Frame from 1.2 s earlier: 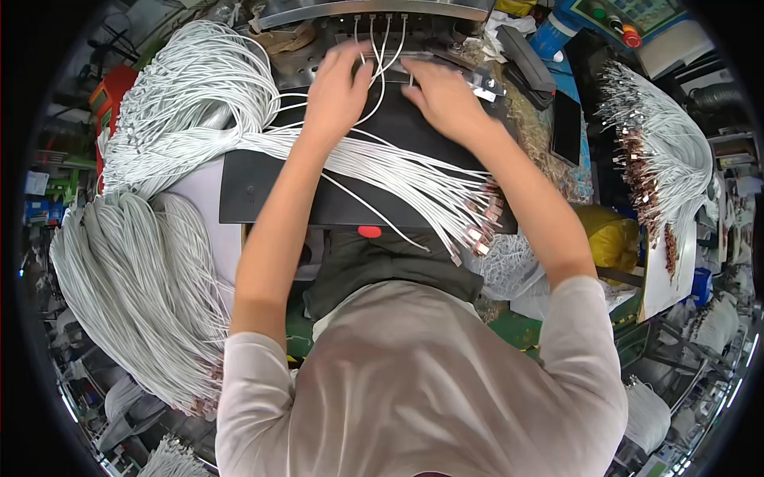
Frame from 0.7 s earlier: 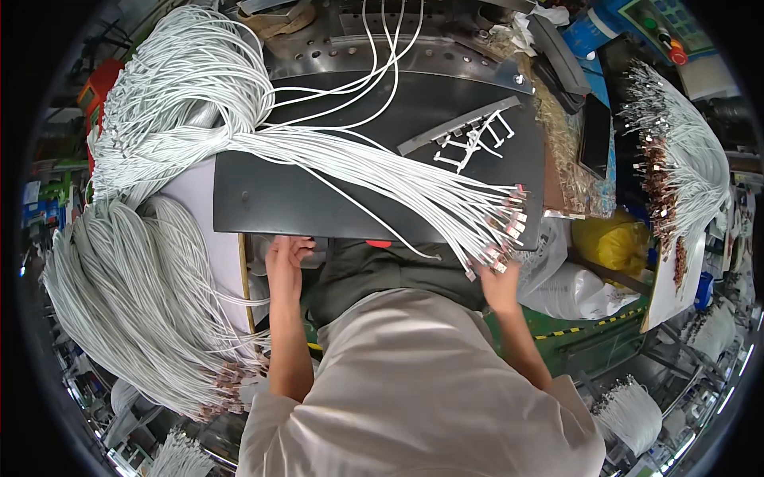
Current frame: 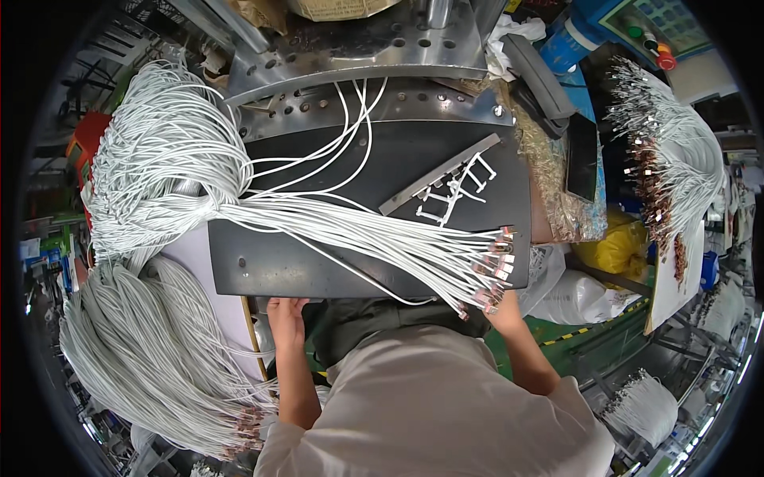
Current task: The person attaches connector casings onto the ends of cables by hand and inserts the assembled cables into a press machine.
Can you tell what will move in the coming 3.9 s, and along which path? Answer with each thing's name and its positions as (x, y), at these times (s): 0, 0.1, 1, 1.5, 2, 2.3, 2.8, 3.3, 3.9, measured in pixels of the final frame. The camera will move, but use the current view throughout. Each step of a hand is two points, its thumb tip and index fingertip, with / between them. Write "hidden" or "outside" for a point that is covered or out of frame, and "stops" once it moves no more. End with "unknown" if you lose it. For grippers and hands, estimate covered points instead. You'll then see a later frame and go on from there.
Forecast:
bundle of white cables with copper-colored plugs: (358, 231) (358, 231) (404, 191) (352, 178) (352, 169) (358, 163) (390, 191) (384, 226) (384, 226)
metal fixture bar: (439, 174) (439, 174) (439, 174) (439, 174) (439, 174) (439, 174) (439, 174) (463, 131) (452, 119)
white plastic molding sprue: (455, 191) (455, 191) (501, 153) hidden hidden hidden hidden hidden hidden
small bunch of white cables: hidden hidden hidden hidden hidden hidden hidden (407, 225) (393, 172)
left hand: (286, 285)/(291, 285) (285, 284)/(292, 285) (397, 213)/(396, 172) (257, 194)/(254, 181) (339, 195)/(339, 163) (314, 185)/(312, 169) (384, 186)/(367, 182) (414, 232)/(426, 239) (409, 135)/(414, 136)
right hand: (475, 296)/(480, 268) (475, 292)/(477, 267) (533, 167)/(529, 151) (511, 264)/(522, 267) (396, 211)/(389, 159) (404, 158)/(394, 128) (443, 193)/(438, 161) (450, 162)/(447, 143) (489, 146)/(484, 123)

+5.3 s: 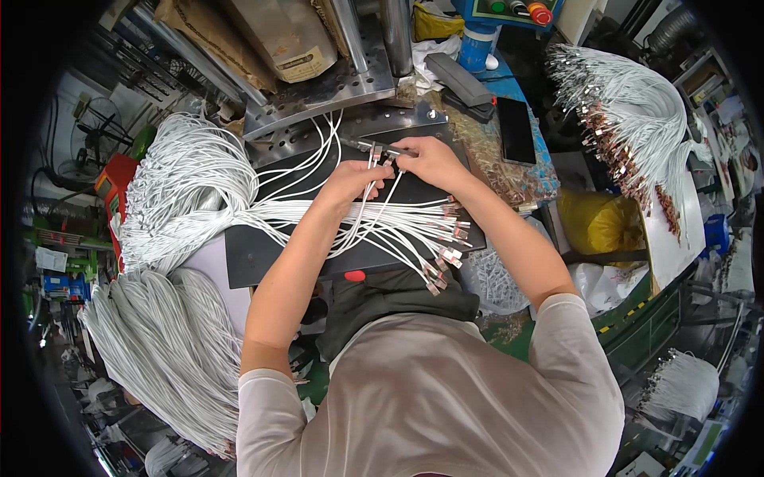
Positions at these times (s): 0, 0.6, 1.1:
left hand: (390, 171)/(389, 177) (383, 171)/(379, 179) (369, 161)/(372, 168)

